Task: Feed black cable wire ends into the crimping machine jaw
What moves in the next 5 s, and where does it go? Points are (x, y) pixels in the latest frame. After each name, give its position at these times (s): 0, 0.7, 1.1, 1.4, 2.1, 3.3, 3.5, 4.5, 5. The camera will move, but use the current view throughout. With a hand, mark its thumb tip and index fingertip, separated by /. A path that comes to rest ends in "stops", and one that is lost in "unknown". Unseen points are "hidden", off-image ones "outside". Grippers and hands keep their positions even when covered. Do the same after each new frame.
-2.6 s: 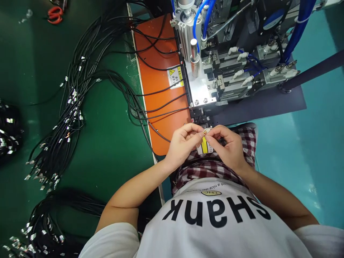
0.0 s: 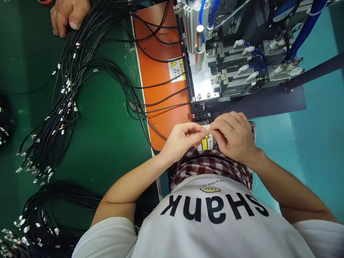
black cable: (156, 133) (157, 131) (157, 131) (158, 130) (160, 120) stops
left hand: (209, 133)/(207, 134) (211, 134)/(206, 136) (211, 135)/(207, 136) (212, 139)/(209, 136) (198, 116)/(205, 114) stops
right hand: (213, 131)/(212, 133) (212, 133)/(210, 132) (211, 132)/(212, 135) (212, 134)/(214, 138) (211, 110)/(213, 113) (212, 110)/(213, 113) (212, 110)/(213, 113) (212, 110)/(213, 114) (212, 108)/(212, 111)

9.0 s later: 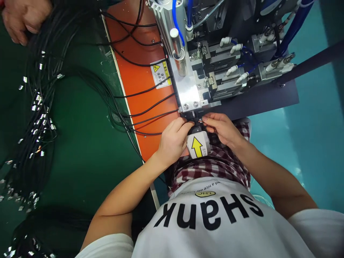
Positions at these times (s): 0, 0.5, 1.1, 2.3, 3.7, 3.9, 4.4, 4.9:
black cable: (149, 134) (141, 137) (141, 130) (148, 114) stops
left hand: (187, 130)/(194, 125) (170, 142)/(174, 129) (168, 143)/(170, 127) (194, 156)/(198, 152) (196, 145)/(194, 143) (197, 144)/(193, 142) (194, 139)/(191, 141) (196, 140)/(194, 140)
right hand: (200, 117)/(203, 122) (202, 121)/(205, 124) (215, 129)/(213, 130) (200, 152)/(199, 152) (199, 145)/(199, 149) (199, 145)/(198, 148) (198, 145)/(198, 148) (200, 142)/(199, 140)

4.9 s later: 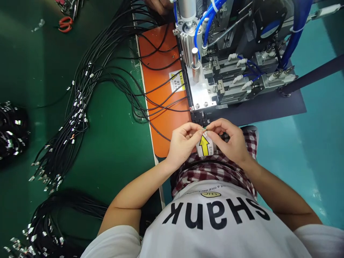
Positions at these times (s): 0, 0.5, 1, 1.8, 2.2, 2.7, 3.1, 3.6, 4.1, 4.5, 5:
left hand: (205, 131)/(203, 133) (206, 133)/(203, 134) (206, 132)/(203, 134) (211, 140)/(208, 139) (209, 137)/(206, 140) (208, 136)/(206, 139) (208, 141)/(204, 139) (209, 143)/(205, 140) (208, 142)/(204, 140) (208, 138)/(204, 136) (207, 138)/(203, 137)
right hand: (208, 134)/(208, 132) (207, 133)/(208, 133) (208, 134)/(209, 136) (211, 135)/(213, 137) stops

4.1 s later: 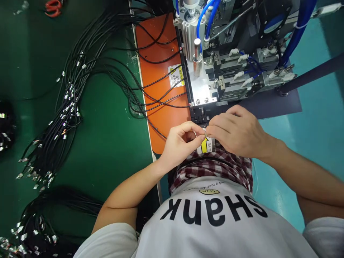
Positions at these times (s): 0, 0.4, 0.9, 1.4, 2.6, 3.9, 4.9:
black cable: (156, 130) (156, 129) (156, 128) (158, 126) (158, 128) (160, 128) (163, 120)
left hand: (209, 138)/(205, 136) (209, 134)/(204, 132) (208, 134)/(204, 133) (207, 133)/(203, 132) (207, 132)/(203, 134) (206, 139)/(206, 139) (197, 120)/(205, 117)
right hand: (213, 131)/(211, 134) (209, 134)/(210, 134) (212, 133)/(212, 135) (212, 134)/(212, 135) (207, 133)/(208, 134) (211, 134)/(212, 139) (209, 113)/(211, 117)

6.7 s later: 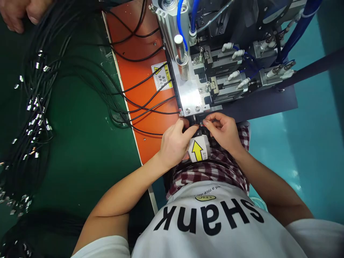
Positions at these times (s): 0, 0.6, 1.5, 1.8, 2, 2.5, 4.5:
bundle of black cables: (43, 224) (43, 224) (43, 224) (43, 224) (43, 224) (43, 224) outside
left hand: (189, 132)/(196, 126) (188, 133)/(197, 127) (189, 134)/(195, 128) (189, 134)/(195, 129) (188, 134)/(195, 129) (188, 136)/(196, 130) outside
right hand: (204, 122)/(205, 124) (205, 119)/(204, 122) (206, 125)/(208, 128) (206, 123)/(207, 127) (206, 120)/(206, 126) (202, 123)/(206, 127) outside/(70, 240)

